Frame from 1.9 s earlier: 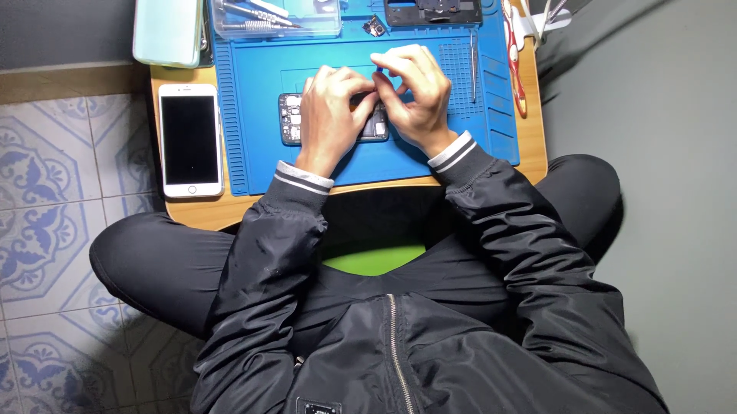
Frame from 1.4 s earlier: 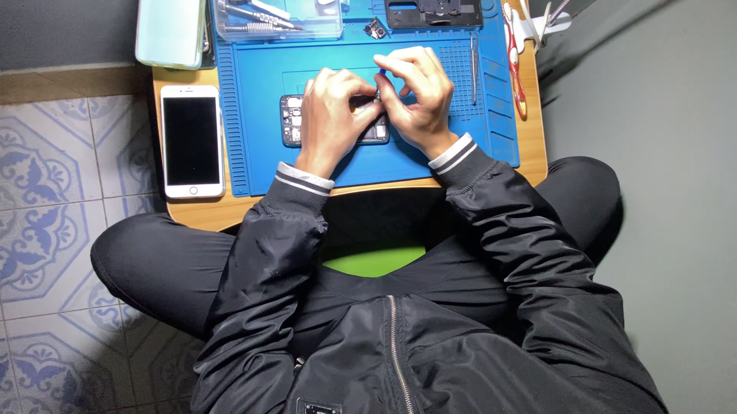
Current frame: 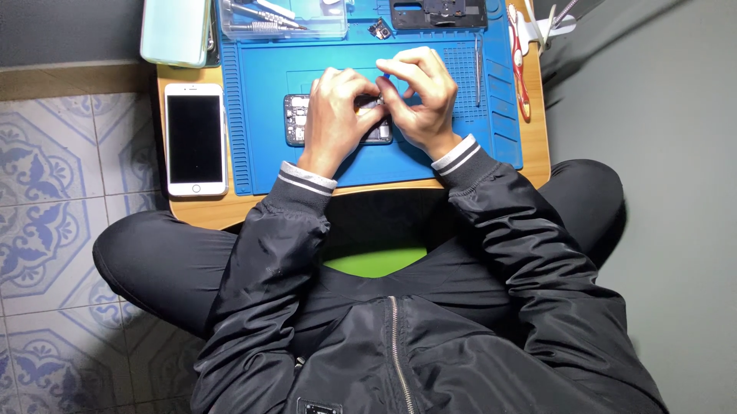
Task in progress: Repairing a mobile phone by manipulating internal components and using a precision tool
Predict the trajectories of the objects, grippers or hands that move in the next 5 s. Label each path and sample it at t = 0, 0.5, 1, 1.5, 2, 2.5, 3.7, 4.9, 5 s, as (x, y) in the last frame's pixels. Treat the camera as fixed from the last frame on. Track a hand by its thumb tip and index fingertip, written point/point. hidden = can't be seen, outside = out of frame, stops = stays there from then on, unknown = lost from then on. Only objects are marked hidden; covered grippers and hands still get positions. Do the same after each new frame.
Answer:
small blue-handled precision screwdriver: (385, 76) (387, 73) (396, 72) (397, 70) (410, 49) outside outside stops
metal tweezers: (478, 70) (478, 70) (478, 70) (478, 70) (478, 70) (478, 70) hidden (459, 49) (453, 63)
left hand: (388, 100)/(378, 96) (388, 102)/(377, 91) (386, 101)/(379, 95) (387, 98)/(381, 97) (379, 98)/(377, 94) (367, 106)/(368, 102) (375, 110)/(372, 110) (387, 110)/(388, 107) (389, 108)/(391, 103)
right hand: (383, 75)/(378, 65) (383, 75)/(383, 57) (396, 67)/(400, 45) (398, 66)/(402, 45) (412, 47)/(425, 52) (323, 1)/outside (469, 53)/(481, 58) (433, 61)/(428, 56) (427, 74)/(422, 72)

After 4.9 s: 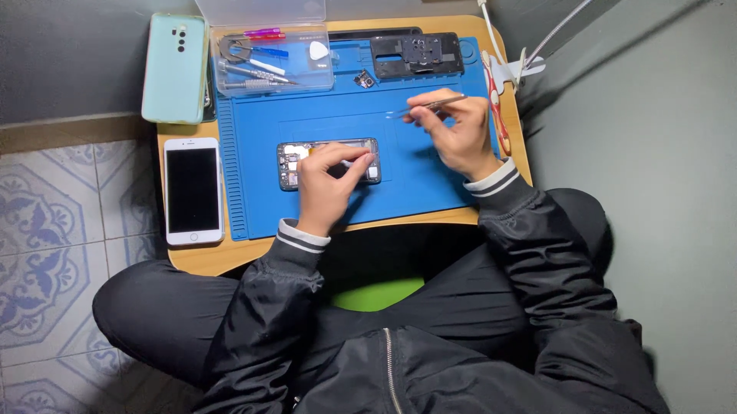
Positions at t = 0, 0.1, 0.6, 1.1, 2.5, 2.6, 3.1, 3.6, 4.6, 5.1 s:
metal tweezers: (428, 106) (423, 118) (416, 147) (411, 154) (405, 150) (406, 150) (407, 149) (406, 150) (406, 152) (409, 144)
right hand: (410, 109)/(406, 105) (406, 122)/(401, 119) (386, 145)/(388, 146) (385, 150)/(386, 155) (382, 149)/(384, 153) (382, 149)/(385, 153) (381, 149)/(385, 154) (380, 149)/(382, 155) (380, 150)/(378, 155) (381, 142)/(384, 144)

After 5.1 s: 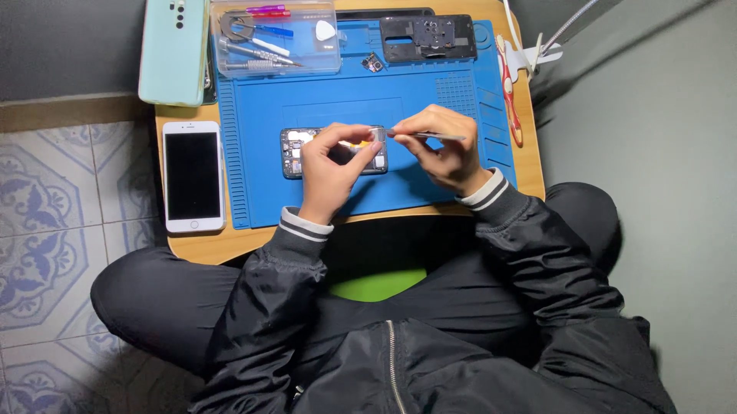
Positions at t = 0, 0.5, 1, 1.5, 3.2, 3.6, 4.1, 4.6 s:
metal tweezers: (424, 135) (405, 52) (384, 55) (384, 54) (475, 79) (472, 104) stops
left hand: (380, 144)/(373, 130) (376, 160)/(368, 134) (378, 158)/(369, 131) (378, 160)/(369, 131) (382, 175)/(376, 140) stops
right hand: (393, 132)/(395, 134) (381, 53)/(377, 61) (367, 53)/(366, 58) (366, 54)/(366, 61) (465, 104)/(467, 75) (360, 289)/(346, 279) unknown

